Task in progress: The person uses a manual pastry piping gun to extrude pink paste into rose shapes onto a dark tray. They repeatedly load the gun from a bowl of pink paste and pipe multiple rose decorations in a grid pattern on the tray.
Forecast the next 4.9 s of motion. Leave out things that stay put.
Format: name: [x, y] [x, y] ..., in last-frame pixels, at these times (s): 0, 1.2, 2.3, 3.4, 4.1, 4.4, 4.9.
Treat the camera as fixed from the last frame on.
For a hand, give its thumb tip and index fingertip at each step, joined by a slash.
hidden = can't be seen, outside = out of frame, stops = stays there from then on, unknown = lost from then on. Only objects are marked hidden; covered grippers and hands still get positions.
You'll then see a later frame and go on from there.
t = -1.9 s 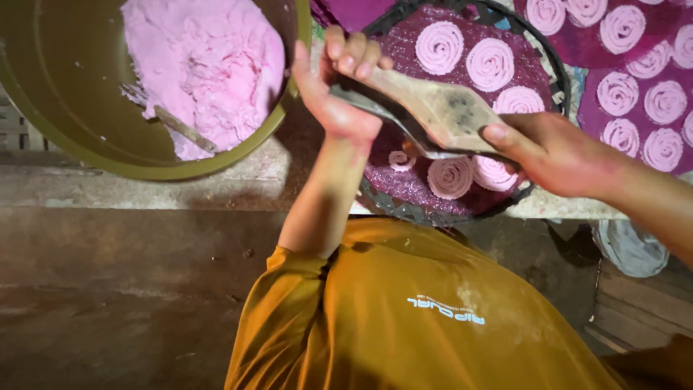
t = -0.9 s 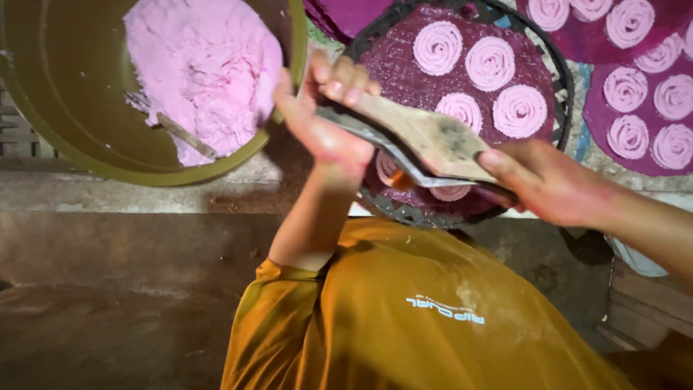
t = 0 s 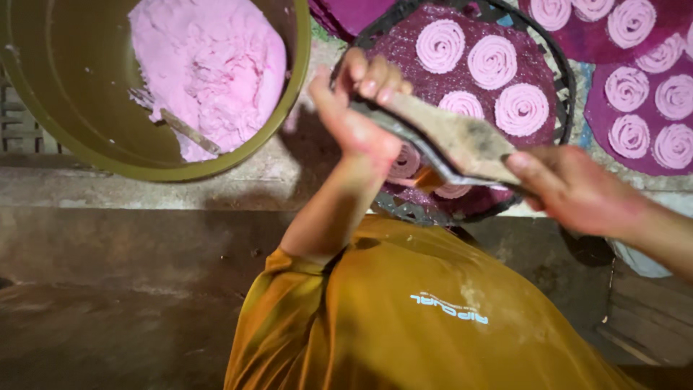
wooden piping press: [455, 146] [412, 145] [302, 165] [294, 176] [280, 173] [160, 199] [74, 210]
left hand: [323, 63]/[357, 85] [328, 42]/[356, 49] [173, 117]/[196, 111] [165, 131]/[187, 123] [152, 137]/[184, 137] outside outside
right hand: [511, 157]/[518, 191] [477, 179]/[444, 184] [447, 158]/[438, 155] [406, 152]/[392, 144] [421, 150]/[402, 118] [409, 104]/[376, 86] [257, 94]/[230, 93]

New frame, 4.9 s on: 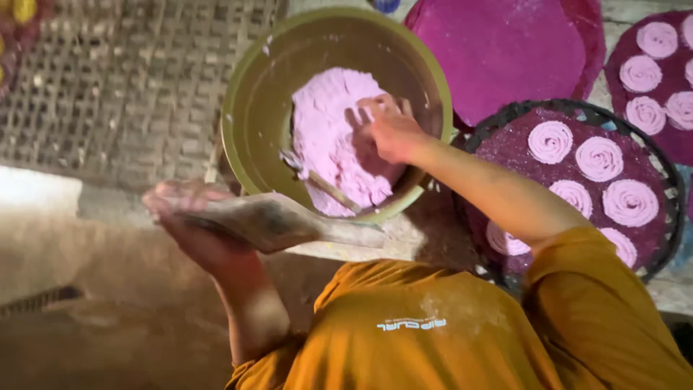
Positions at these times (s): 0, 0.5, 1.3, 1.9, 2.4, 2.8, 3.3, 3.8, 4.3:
wooden piping press: [265, 222] [317, 241] [285, 226] [278, 165] [225, 148] [222, 145] [222, 143] [211, 135] [284, 156]
wooden-handled spatula: [328, 188] [328, 188] [328, 188] [328, 188] [328, 188] [326, 176] [323, 160] [390, 204] [290, 157]
left hand: [148, 203]/[171, 198] [354, 270]/[365, 233] [256, 252]/[275, 253] [291, 196]/[284, 176] [256, 171]/[250, 163] [250, 155]/[231, 143] [252, 152]/[219, 131] [244, 132]/[225, 130] [309, 169]/[297, 138]
right hand: [378, 143]/[357, 143] [373, 266]/[389, 238] [436, 210]/[434, 200] [311, 176]/[307, 152] [448, 38]/[457, 45] [328, 174]/[329, 174] [329, 165]/[344, 162] [422, 201]/[403, 194] [323, 161]/[312, 146]

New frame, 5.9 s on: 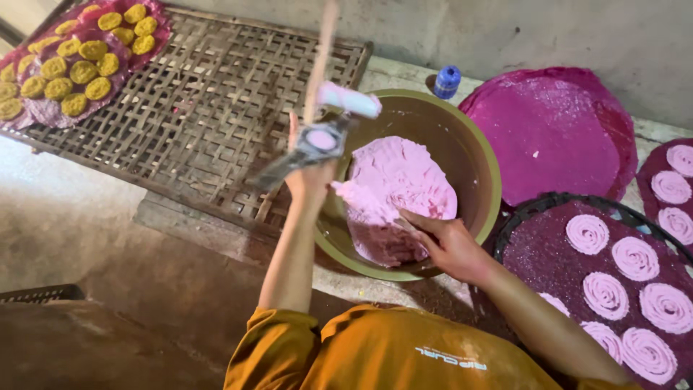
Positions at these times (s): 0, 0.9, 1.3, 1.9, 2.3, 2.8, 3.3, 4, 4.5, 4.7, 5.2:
wooden piping press: [319, 132] [557, 312] [656, 322] outside [592, 273] [601, 238] [595, 232] [585, 215] [609, 218] [584, 209] [641, 225]
wooden-handled spatula: [395, 219] [347, 172] stops
round black lattice tray: [601, 292] [601, 292] [585, 279] [557, 243] [551, 248] stops
purple mesh liner with piped roses: [601, 292] [601, 292] [585, 280] [557, 245] [548, 251] stops
left hand: [312, 132]/[311, 126] [549, 348]/[577, 331] [568, 281]/[594, 251] [475, 246]/[467, 216] [535, 168]/[591, 159] [541, 167]/[554, 159] [533, 151]/[545, 156] [525, 132]/[538, 137] [545, 129]/[559, 137] [522, 125]/[537, 130] [571, 136]/[588, 143]
right hand: [416, 230]/[406, 207] [585, 345]/[614, 313] outside/[625, 341] outside/[663, 326] [654, 308]/[587, 320] [646, 276]/[612, 305] [634, 265]/[615, 300] [627, 252]/[607, 287] [647, 251]/[631, 289] [623, 247]/[609, 284] outside/[673, 302]

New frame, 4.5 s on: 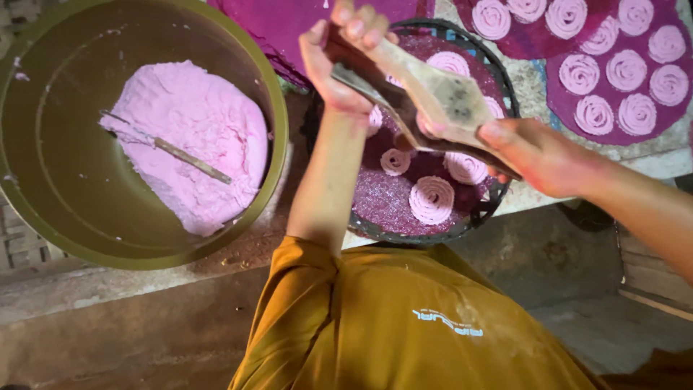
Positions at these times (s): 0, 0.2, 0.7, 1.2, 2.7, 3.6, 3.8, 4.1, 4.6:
wooden piping press: [439, 108] [408, 112] [471, 102] [416, 116] [536, 113] [574, 152] [571, 153] [572, 157] [564, 157]
left hand: [321, 22]/[340, 27] [287, 30]/[306, 33] [358, 16]/[380, 19] [295, 35]/[315, 38] [429, 129]/[435, 114] [412, 137]/[410, 121] [408, 142]/[408, 125] [399, 145]/[400, 129] [390, 155]/[402, 140]
right hand: [486, 127]/[488, 167] [462, 136]/[467, 175] [531, 121]/[525, 165] [466, 134]/[469, 178] [583, 148]/[534, 161] [610, 210]/[550, 183] [608, 212]/[547, 182] [613, 217]/[547, 185] [606, 212]/[542, 175]

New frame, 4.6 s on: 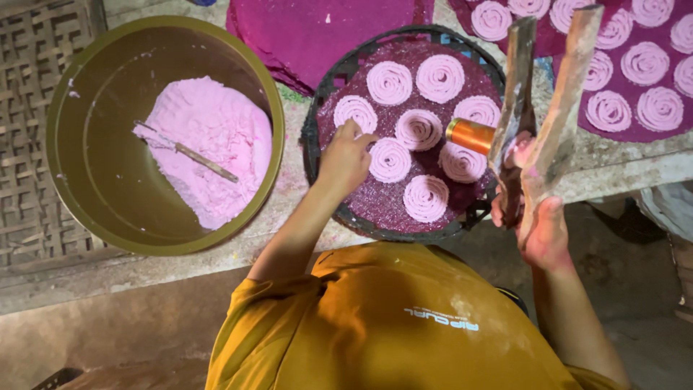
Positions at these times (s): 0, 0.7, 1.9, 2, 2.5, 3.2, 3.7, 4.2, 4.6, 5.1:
wooden piping press: [525, 146] [470, 118] [385, 170] [378, 159] [368, 158] [344, 181] [349, 157] [390, 155] [333, 159] [391, 153]
left hand: [365, 153]/[376, 138] [247, 118]/[234, 78] [250, 143]/[283, 119] [255, 144]/[285, 137] [259, 151]/[284, 149] [228, 173]/[256, 169] [225, 145]/[256, 143] [271, 139]/[295, 141] [211, 141]/[238, 141] [270, 130]/[295, 137]
right hand: [563, 200]/[510, 166] [525, 156]/[464, 142] [440, 144]/[453, 189] [433, 139]/[451, 178] [411, 150]/[440, 156] [396, 166]/[409, 169] [404, 135]/[424, 143] [451, 133]/[482, 152] [383, 139]/[415, 158] [449, 132]/[485, 156]

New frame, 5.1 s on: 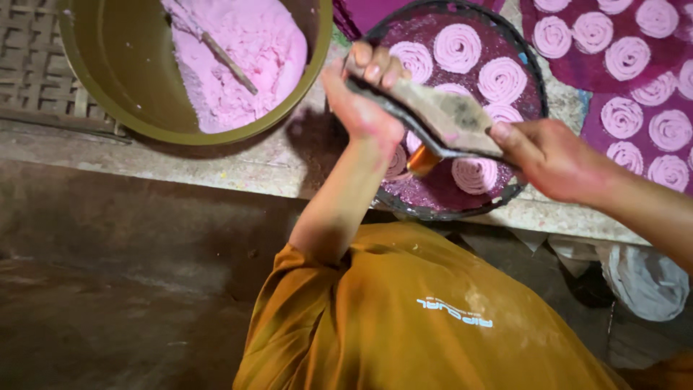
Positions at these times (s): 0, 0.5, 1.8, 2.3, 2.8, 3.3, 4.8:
wooden piping press: [446, 119] [438, 91] [516, 119] [493, 23] outside [409, 8] [409, 8]
purple mesh liner with piped roses: [446, 108] [446, 108] [446, 108] [446, 108] [446, 108] [457, 158] [623, 229]
left hand: [336, 54]/[359, 70] [353, 44]/[391, 41] [348, 172]/[359, 146] [341, 180]/[353, 160] [337, 191]/[341, 160] [362, 157]/[359, 137] [535, 146]/[531, 141]
right hand: [492, 127]/[506, 165] [480, 106]/[488, 137] [547, 163]/[498, 168] [488, 64]/[481, 69] [407, 22]/outside [523, 148]/[528, 143] [679, 222]/[692, 224]

